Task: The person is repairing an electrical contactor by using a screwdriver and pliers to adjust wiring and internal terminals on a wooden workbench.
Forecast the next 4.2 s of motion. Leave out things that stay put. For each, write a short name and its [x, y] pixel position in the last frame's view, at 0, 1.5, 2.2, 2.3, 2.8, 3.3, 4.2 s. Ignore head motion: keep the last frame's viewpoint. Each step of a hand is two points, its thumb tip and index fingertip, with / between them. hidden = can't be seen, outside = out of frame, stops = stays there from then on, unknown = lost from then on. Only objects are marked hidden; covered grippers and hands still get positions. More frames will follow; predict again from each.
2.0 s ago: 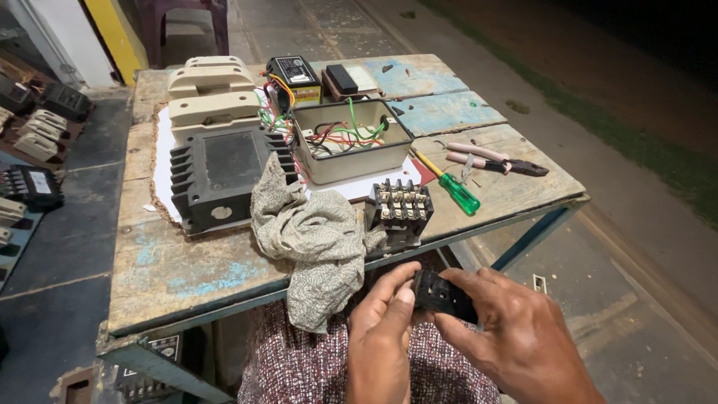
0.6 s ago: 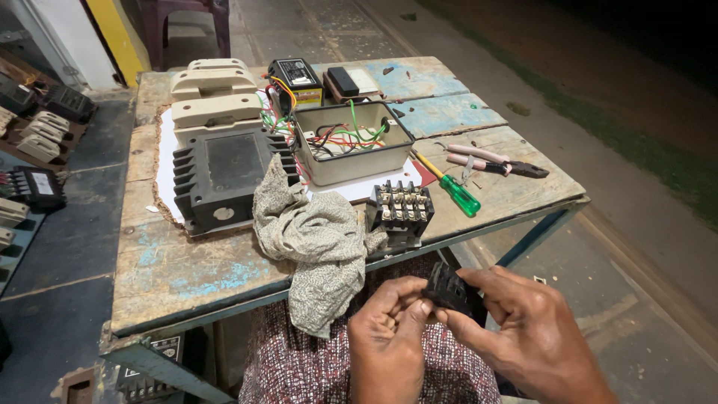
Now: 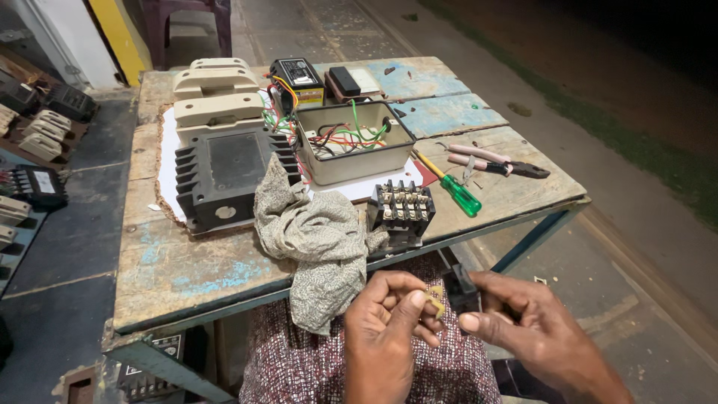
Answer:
black plastic contact carrier: [459, 285] [460, 328] [436, 307] [438, 307] [428, 297] [431, 334] [432, 324]
left hand: [421, 291]/[426, 288] [443, 315]/[442, 309] [428, 306]/[431, 286] [435, 307]/[432, 278] [422, 298]/[410, 273] [413, 292]/[426, 279] [423, 293]/[431, 291]
right hand: [464, 320]/[455, 279] [471, 345]/[444, 336] [451, 322]/[433, 304] [457, 315]/[443, 297] [440, 317]/[436, 287] [450, 317]/[443, 281] [454, 308]/[457, 291]

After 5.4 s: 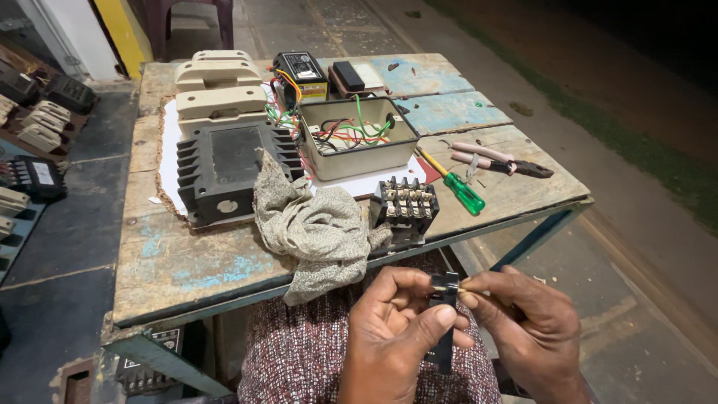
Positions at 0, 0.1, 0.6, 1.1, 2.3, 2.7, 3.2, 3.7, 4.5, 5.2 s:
black plastic contact carrier: [443, 320] [444, 321] [442, 318] [443, 318] [397, 303] [395, 304] [401, 310] [400, 311] [440, 348] [452, 356]
small brass contact strip: [448, 290] [448, 291] [447, 291] [443, 292] [403, 273] [402, 276] [412, 285] [413, 286] [436, 332] [460, 379]
tiny metal spring: hidden hidden hidden hidden hidden [455, 288] [446, 292] [447, 295] [445, 312] [454, 314]
left hand: [447, 309]/[434, 286] [448, 310]/[435, 286] [452, 313]/[432, 286] [451, 315]/[434, 290] [373, 282]/[395, 271] [375, 284]/[393, 272] [384, 289]/[404, 278] [383, 290]/[404, 276] [437, 312]/[424, 352] [440, 314]/[447, 353]
right hand: [468, 303]/[470, 284] [468, 305]/[470, 287] [464, 305]/[468, 286] [461, 304]/[465, 284] [473, 295]/[442, 262] [467, 283]/[437, 269] [464, 289]/[440, 287] [456, 302]/[443, 289] [451, 324]/[442, 309] [465, 322]/[460, 306]

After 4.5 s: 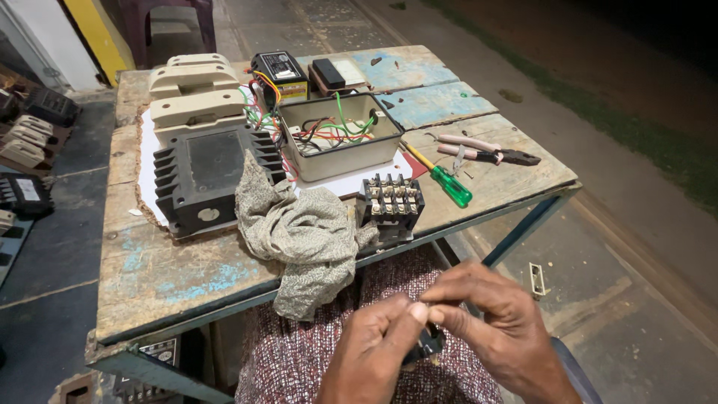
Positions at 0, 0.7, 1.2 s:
small brass contact strip: [419, 326] [444, 372] [444, 370]
tiny metal spring: [429, 305] [437, 307] [446, 301]
left hand: [419, 306]/[409, 346] [422, 308]/[431, 347] [418, 306]/[431, 346]
right hand: [435, 317]/[426, 302] [449, 314]/[443, 298] [455, 309]/[450, 294]

